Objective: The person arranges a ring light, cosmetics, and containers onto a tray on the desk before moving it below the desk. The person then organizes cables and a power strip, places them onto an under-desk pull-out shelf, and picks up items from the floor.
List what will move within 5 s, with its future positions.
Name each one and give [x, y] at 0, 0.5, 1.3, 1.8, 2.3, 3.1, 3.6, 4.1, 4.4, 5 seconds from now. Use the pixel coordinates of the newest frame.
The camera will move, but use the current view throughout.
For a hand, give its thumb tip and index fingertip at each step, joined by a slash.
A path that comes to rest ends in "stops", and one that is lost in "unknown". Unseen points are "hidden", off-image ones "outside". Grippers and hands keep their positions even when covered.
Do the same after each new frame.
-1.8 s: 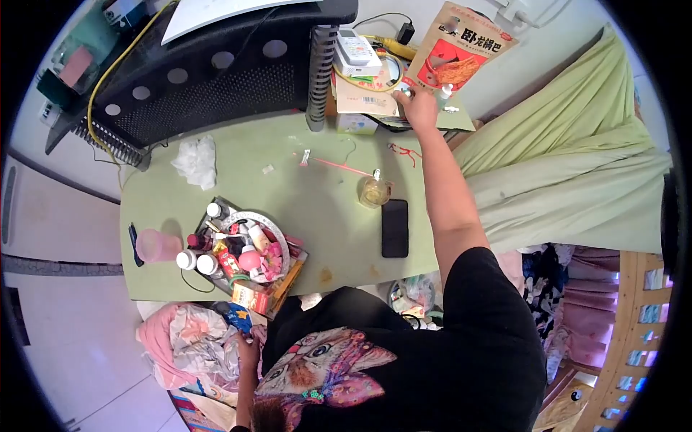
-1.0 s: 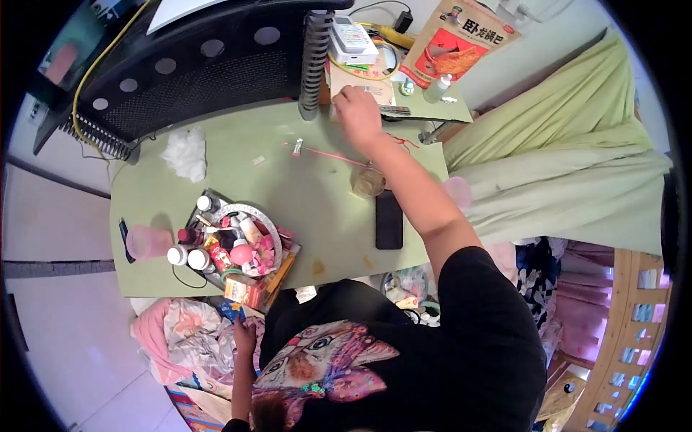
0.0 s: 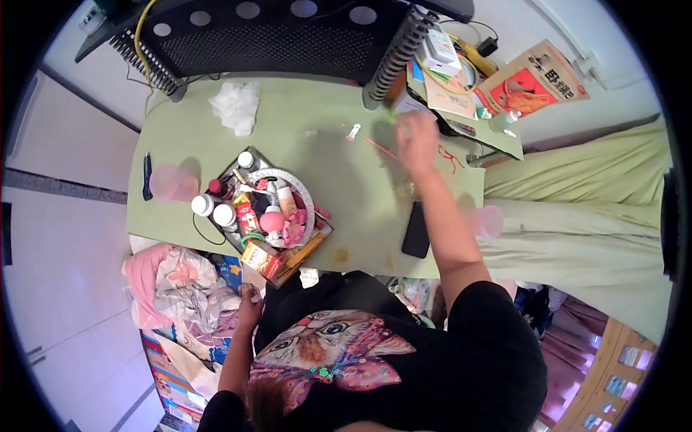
dark tray filled with bottles, cosmetics and a ring light: [268, 216] [268, 216] [263, 215] [294, 255] [287, 307] [293, 326] [266, 261] [262, 229] [261, 228] [266, 225]
left hand: [260, 300]/[253, 289] [244, 305]/[234, 295] [246, 244]/[253, 247] [267, 284]/[276, 283] [268, 337]/[270, 333] [281, 356]/[278, 349] [258, 294]/[256, 291] [267, 271]/[261, 273] stops
right hand: [399, 126]/[402, 121] [310, 146]/[305, 136] [305, 205]/[304, 219] [325, 268]/[330, 258] [318, 334]/[323, 324] [324, 340]/[333, 332] [318, 250]/[323, 257] [325, 91]/[335, 78] [331, 71]/[353, 69] [308, 87]/[313, 79]

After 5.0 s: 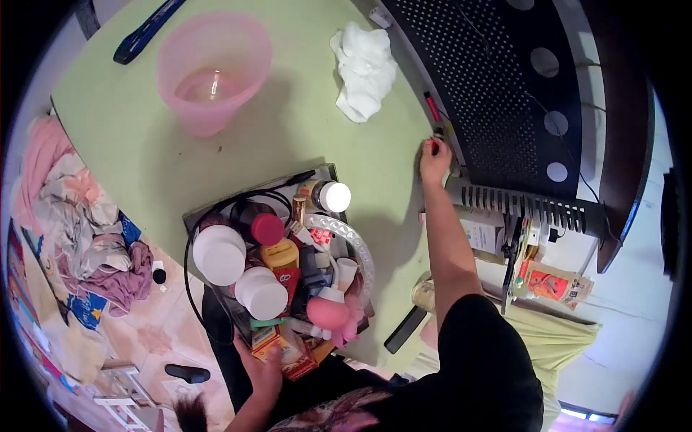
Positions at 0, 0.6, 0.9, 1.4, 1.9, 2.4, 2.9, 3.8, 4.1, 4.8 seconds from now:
dark tray filled with bottles, cosmetics and a ring light: [283, 261] [281, 259] [281, 262] [279, 260] [282, 262] [290, 271] [299, 285] [295, 276] stops
small black bottle with a copper band: [439, 132] [439, 132] [439, 132] [439, 132] [439, 132] [442, 272] [471, 302] hidden hidden hidden
red lighter: [432, 107] [430, 103] [415, 110] [411, 112] [386, 201] stops
red bottle cap: [430, 144] [404, 142] [404, 142] [404, 142] [413, 192] [418, 195] stops
clear plastic cap: hidden hidden hidden hidden hidden [413, 242] [459, 257] [645, 321] hidden [589, 359]
left hand: [275, 346]/[239, 324] [274, 346]/[237, 325] [275, 348]/[239, 326] [274, 348]/[236, 324] [272, 345]/[238, 321] [271, 350]/[229, 327] [292, 348]/[254, 325] unknown
right hand: [426, 143]/[434, 140] [429, 104]/[440, 108] [426, 136]/[428, 129] [411, 96]/[414, 93] [403, 201]/[409, 185] [388, 251]/[401, 248] [406, 277]/[408, 276] [611, 378]/[642, 347] unknown

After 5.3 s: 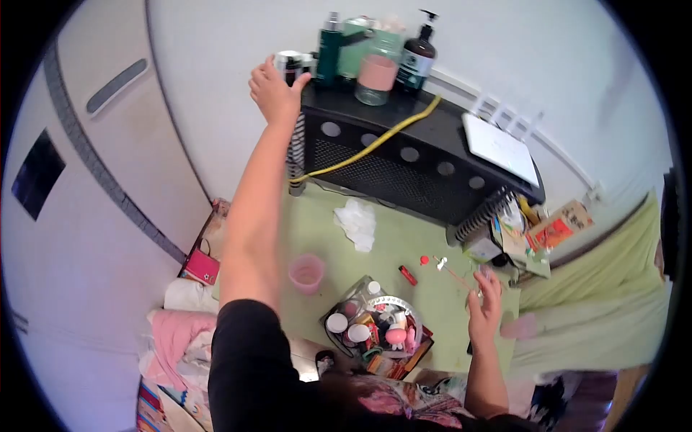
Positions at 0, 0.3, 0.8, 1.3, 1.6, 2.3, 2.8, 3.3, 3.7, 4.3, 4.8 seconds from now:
small black bottle with a copper band: [292, 71] [311, 72] [311, 72] hidden hidden hidden hidden hidden hidden hidden hidden
red lighter: [408, 275] [408, 275] [408, 275] [408, 275] [408, 275] [408, 275] [403, 275] [415, 299] [400, 307] stops
red bottle cap: [424, 260] [424, 260] [424, 260] [424, 260] [424, 260] [422, 260] hidden hidden hidden hidden [460, 418]
clear plastic cap: [482, 283] [465, 242] outside [336, 18] hidden hidden hidden hidden hidden hidden hidden
left hand: [306, 76]/[275, 59] [464, 266]/[474, 221] outside [349, 27]/[334, 7] [376, 52]/[339, 20] [388, 384]/[385, 374] [400, 376]/[394, 365] [403, 372]/[399, 362] [399, 373]/[394, 363] [360, 377]/[358, 375] [353, 357]/[350, 354]
right hand: [471, 294]/[475, 278] [453, 269]/[454, 250] [471, 290]/[477, 278] [480, 300]/[485, 290] [474, 299]/[483, 287] [421, 265]/[419, 256] [404, 278]/[408, 273] [412, 303]/[414, 301] [411, 273]/[412, 270] [439, 316]/[438, 314] [469, 413]/[467, 414]

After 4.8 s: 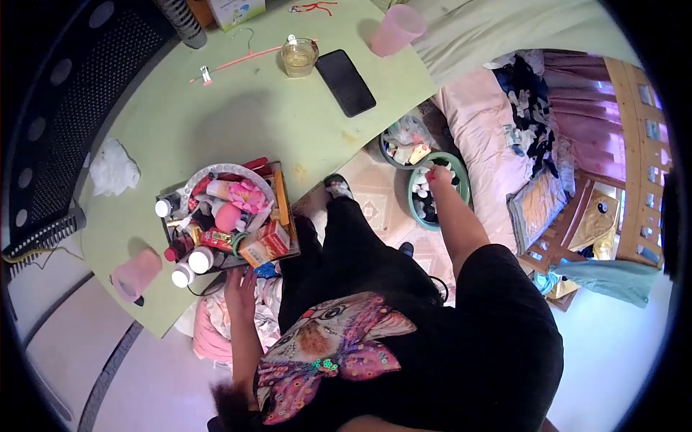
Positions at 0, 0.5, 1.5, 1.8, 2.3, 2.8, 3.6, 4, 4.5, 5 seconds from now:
dark tray filled with bottles, cosmetics and a ring light: [229, 216] [228, 220] [341, 245] [353, 201] [329, 152] [316, 129] [299, 110] stops
clear plastic water bottle with a blue label: hidden hidden [273, 166] [273, 166] [273, 166] [273, 166] [269, 165] [271, 159] [303, 170] [402, 146]
left hand: [234, 272]/[234, 264] [245, 254]/[244, 245] [367, 270]/[356, 266] [367, 228]/[355, 226] [332, 176]/[320, 175] [315, 151]/[301, 146] [284, 173]/[277, 169] [288, 169]/[284, 163] [326, 188]/[325, 179] [313, 181]/[313, 175]
right hand: [434, 162]/[433, 164] [344, 193]/[337, 189] [390, 243]/[384, 239] [395, 206]/[386, 198] [362, 167]/[357, 160] [337, 143]/[334, 135] [320, 122]/[319, 122] [304, 160]/[304, 157] [331, 169]/[321, 154] [423, 159]/[418, 142]

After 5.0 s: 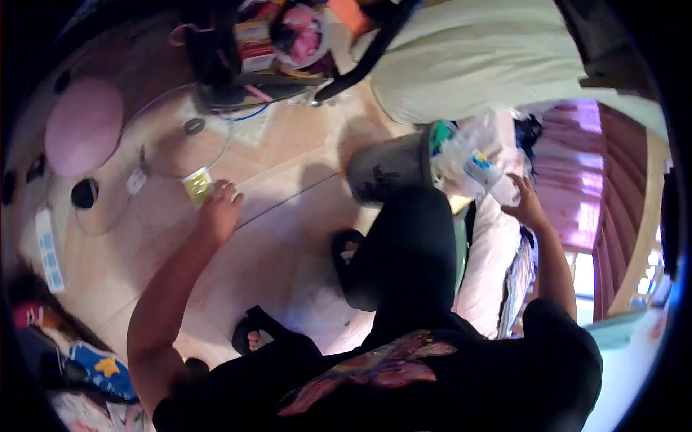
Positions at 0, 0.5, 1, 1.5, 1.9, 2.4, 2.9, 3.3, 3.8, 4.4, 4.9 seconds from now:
dark tray filled with bottles, cosmetics and a ring light: [283, 38] [283, 38] [283, 38] [283, 38] [283, 38] [278, 35] [281, 29] [287, 30] [283, 27] [296, 19] [280, 36]
clear plastic water bottle with a blue label: [484, 173] [449, 155] stops
small yellow sachet: [198, 186] [197, 190] [245, 183] [281, 34] [281, 35] [281, 35] [281, 35] hidden hidden hidden hidden
pink clothes hanger: [216, 59] [216, 59] [216, 59] [216, 59] [216, 59] [216, 59] [222, 50] [227, 98] [264, 116] [240, 121] [225, 253]
left hand: [239, 208]/[242, 194] [191, 186]/[187, 175] [240, 192]/[231, 181] [208, 192]/[205, 175] [220, 212]/[217, 207] [260, 192]/[261, 176] [260, 99]/[265, 84] [253, 141]/[248, 135] [280, 163]/[286, 154] [227, 126]/[221, 127] [235, 216]/[243, 208]
right hand: [507, 208]/[511, 173] [462, 190]/[465, 163] [341, 192]/[330, 159] [299, 38]/[315, 30] [252, 152]/[251, 138] [266, 87]/[268, 72] [282, 74]/[278, 64] [289, 76]/[284, 66] [290, 69]/[288, 59] [300, 64]/[300, 52] [283, 85]/[279, 78]

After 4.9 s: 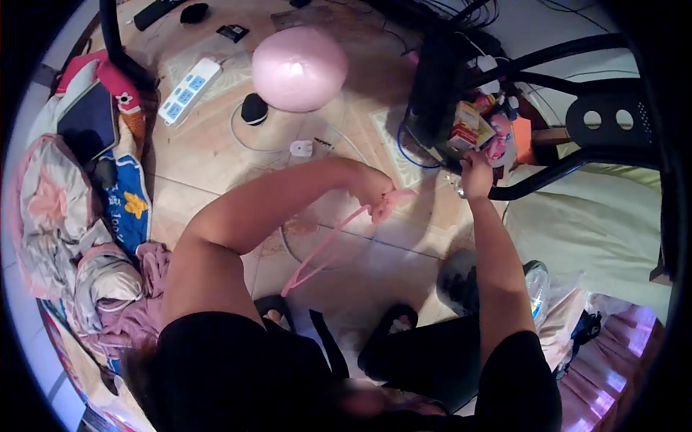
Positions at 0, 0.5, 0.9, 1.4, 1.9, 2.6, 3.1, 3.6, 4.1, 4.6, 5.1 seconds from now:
pink clothes hanger: [341, 235] [192, 208] [185, 194] stops
white power strip with a grey cord: [189, 91] [190, 91] [190, 92] [191, 92] [192, 89] [212, 109] [285, 189] [274, 179] [270, 184] [360, 206] [279, 180]
pink balloon: [299, 68] [299, 68] [299, 68] [299, 68] [292, 72] [296, 14] stops
left hand: [377, 217]/[383, 219] [193, 177]/[198, 172] [275, 140]/[279, 135] [247, 148]/[247, 148] [280, 139]/[296, 95] [486, 304]/[502, 214] [421, 118]/[432, 157] [362, 125]/[364, 136] [331, 104]/[325, 99] [390, 77]/[377, 85] [364, 74]/[347, 109]
right hand: [462, 162]/[463, 155] [352, 166]/[368, 152] [349, 170]/[351, 157] [324, 164]/[334, 157] [374, 209]/[365, 201] [650, 212]/[627, 210] [358, 258]/[366, 209] [490, 121]/[475, 108] [451, 99]/[481, 124] [558, 56]/[489, 9] [369, 210]/[303, 217]

